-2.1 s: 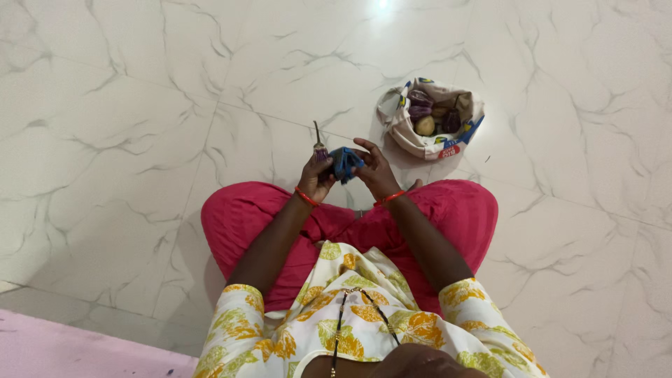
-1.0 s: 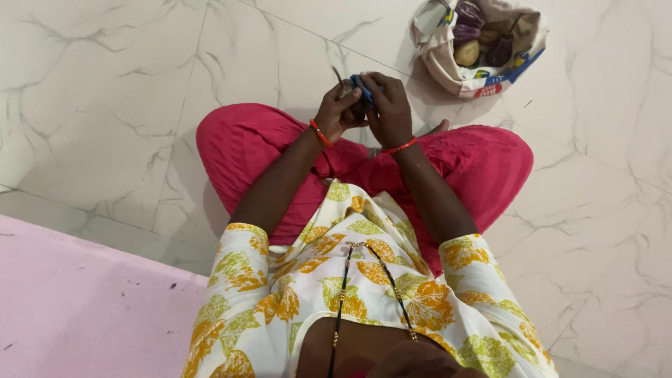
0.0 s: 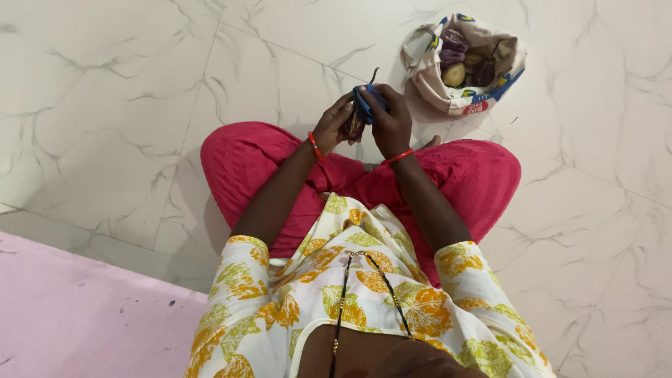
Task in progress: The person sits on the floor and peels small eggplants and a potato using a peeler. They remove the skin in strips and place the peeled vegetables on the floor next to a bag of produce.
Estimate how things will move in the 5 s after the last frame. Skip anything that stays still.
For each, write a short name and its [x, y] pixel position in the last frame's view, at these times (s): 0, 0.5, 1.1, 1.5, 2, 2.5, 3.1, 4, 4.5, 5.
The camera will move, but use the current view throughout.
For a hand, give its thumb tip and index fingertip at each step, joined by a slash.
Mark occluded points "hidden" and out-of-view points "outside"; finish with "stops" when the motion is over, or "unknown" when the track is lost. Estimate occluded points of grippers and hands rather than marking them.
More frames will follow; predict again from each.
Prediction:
small purple striped eggplant with long stem: [353, 122] [355, 124] [352, 124] [335, 105] [361, 127] [335, 102] [345, 113] stops
small blue cloth: [369, 102] [369, 104] [357, 119] [347, 122] [370, 106] [357, 111] [350, 106] [353, 107] [361, 105] [356, 104]
left hand: [347, 102]/[360, 89] [344, 106]/[362, 96] [346, 114]/[347, 96] [328, 100]/[322, 86] [350, 118]/[357, 101] [314, 92]/[319, 88] [340, 107]/[342, 99] [344, 106]/[348, 101] [339, 100]/[342, 93] [345, 106]/[353, 98]
right hand: [373, 105]/[363, 90] [380, 110]/[368, 91] [368, 127]/[354, 104] [359, 134]/[346, 110] [375, 116]/[369, 93] [361, 125]/[359, 105] [361, 121]/[355, 96] [343, 126]/[350, 96] [356, 122]/[361, 95] [345, 123]/[357, 93]

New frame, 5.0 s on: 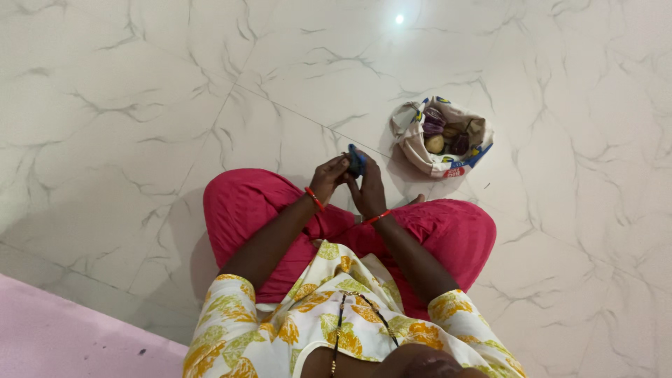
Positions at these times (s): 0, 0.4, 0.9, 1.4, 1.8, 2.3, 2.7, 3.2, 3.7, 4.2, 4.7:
small purple striped eggplant with long stem: [350, 168] [346, 165] [348, 176] [342, 161] [356, 174] [332, 159] [350, 162] [351, 163] [344, 160] [341, 162] [349, 172]
small blue cloth: [356, 160] [356, 161] [355, 166] [357, 169] [366, 162] [346, 169] [357, 177] [362, 167] [361, 161] stops
left hand: [344, 161]/[351, 156] [342, 159]/[345, 152] [347, 161]/[354, 154] [339, 158]/[337, 149] [356, 180]/[354, 171] [329, 150]/[328, 146] [344, 161]/[344, 150] [349, 164]/[343, 142] [343, 160]/[341, 148] [340, 153]/[339, 152] [347, 160]/[352, 152]
right hand: [345, 175]/[357, 150] [345, 175]/[355, 149] [350, 178]/[352, 154] [356, 168]/[356, 158] [362, 167]/[360, 157] [346, 176]/[347, 159] [365, 161]/[353, 157] [358, 167]/[358, 156] [356, 166]/[356, 154] [355, 163]/[355, 155] [364, 169]/[355, 149]

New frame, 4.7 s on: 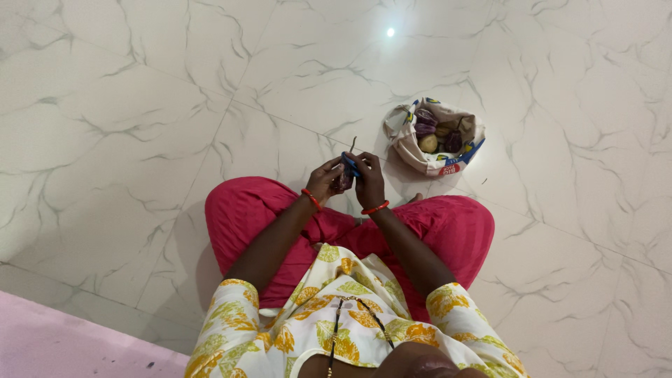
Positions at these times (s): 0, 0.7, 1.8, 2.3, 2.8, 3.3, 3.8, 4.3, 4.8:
small purple striped eggplant with long stem: [344, 177] [342, 183] [341, 180] [335, 179] stops
left hand: [342, 166]/[346, 158] [341, 171]/[349, 167] [341, 168]/[346, 167] [336, 169]/[341, 162] [332, 163]/[340, 166] [330, 164]/[336, 169] [332, 166]/[339, 172] [335, 166]/[343, 169] [333, 165]/[341, 167]
right hand: [359, 174]/[349, 154] [368, 169]/[360, 149] [362, 168]/[363, 154] [357, 170]/[347, 157] [358, 173]/[352, 160] [357, 168]/[347, 157] [359, 165]/[349, 155] [361, 162]/[353, 152] [361, 164]/[354, 151]

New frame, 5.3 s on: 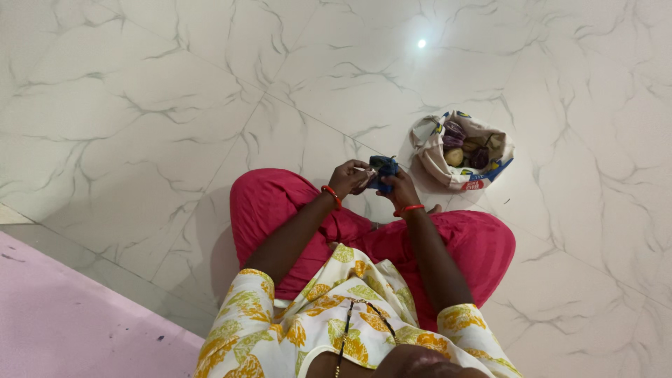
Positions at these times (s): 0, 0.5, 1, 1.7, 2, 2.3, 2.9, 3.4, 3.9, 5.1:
small purple striped eggplant with long stem: [364, 180] [366, 188] [369, 180] [373, 191] [386, 189] [391, 188] [379, 177] [377, 184] [391, 176] [375, 169]
small blue cloth: [383, 173] [396, 190] [399, 185] [376, 182] [394, 181] [406, 186] [386, 168] [389, 167] [391, 174] [368, 180]
left hand: [367, 172]/[369, 166] [379, 189]/[380, 184] [377, 183]/[379, 176] [368, 179]/[371, 169] [369, 172]/[369, 168] [376, 186]/[383, 181] [374, 180]/[375, 187] [369, 186]/[371, 195] [371, 176]/[373, 185] [362, 181]/[367, 191]
right hand: [385, 175]/[383, 167] [385, 187]/[391, 185] [391, 182]/[393, 177] [358, 198]/[374, 168] [381, 182]/[380, 174] [403, 170]/[395, 179] [372, 181]/[372, 167] [369, 180]/[370, 174] [409, 161]/[391, 159] [371, 189]/[361, 174]

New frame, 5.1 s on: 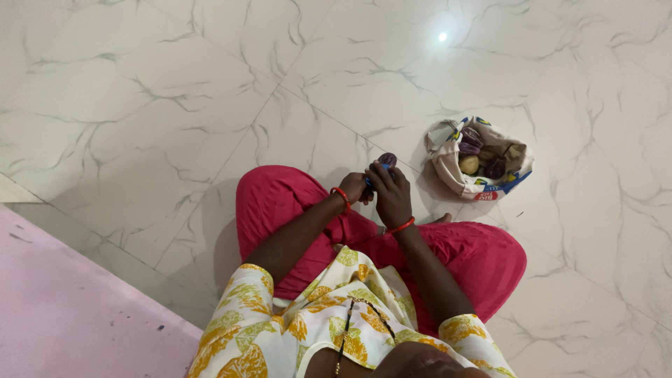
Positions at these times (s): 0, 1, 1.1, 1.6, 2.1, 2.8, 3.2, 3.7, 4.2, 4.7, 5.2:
small purple striped eggplant with long stem: [384, 166] [398, 170] [399, 167] [383, 178] [360, 165] [362, 161] [364, 163] [366, 160] [382, 182] [377, 179] [393, 176]
small blue cloth: [377, 176] [401, 171] [400, 175] [391, 181] [385, 178] [385, 182] [395, 181] [410, 173] [403, 174] [397, 172] [422, 173]
left hand: [369, 177]/[374, 188] [380, 174]/[381, 185] [384, 177]/[384, 189] [385, 194]/[390, 164] [371, 167]/[362, 159] [369, 165]/[362, 155] [369, 163]/[361, 154] [371, 164]/[363, 151] [380, 167]/[389, 181] [377, 161]/[382, 184] [400, 186]/[382, 174]
right hand: [379, 186]/[371, 170] [423, 161]/[399, 152] [418, 162]/[396, 156] [398, 162]/[383, 173] [383, 178]/[386, 166] [376, 179]/[382, 190] [383, 178]/[389, 190] [412, 165]/[407, 170] [409, 169]/[407, 161] [400, 170]/[395, 161] [429, 162]/[425, 161]

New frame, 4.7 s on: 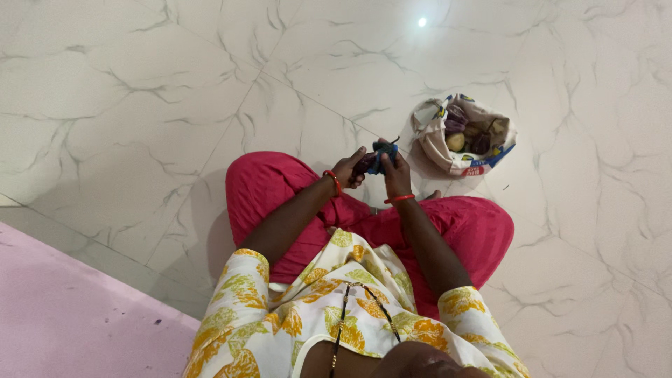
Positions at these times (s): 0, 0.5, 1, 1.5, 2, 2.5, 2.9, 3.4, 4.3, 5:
small purple striped eggplant with long stem: [364, 164] [380, 161] [366, 164] [371, 170] [369, 171] [380, 160] [373, 162] [373, 162] [385, 161] [367, 162]
small blue cloth: [383, 156] [410, 156] [386, 155] [382, 162] [378, 168] [392, 155] [377, 156] [376, 155] [398, 153] [373, 149]
left hand: [363, 146]/[369, 168] [387, 170]/[369, 159] [365, 157]/[357, 165] [372, 173]/[364, 169] [358, 159]/[363, 152] [361, 163]/[361, 162] [360, 165]/[362, 173] [363, 164]/[366, 174] [370, 170]/[372, 178] [365, 162]/[367, 171]
right hand: [386, 154]/[381, 144] [416, 143]/[412, 143] [387, 147]/[380, 144] [373, 159]/[376, 150] [375, 152]/[366, 162] [393, 147]/[389, 143] [372, 162]/[374, 146] [371, 160]/[372, 148] [407, 141]/[395, 141] [365, 161]/[361, 155]

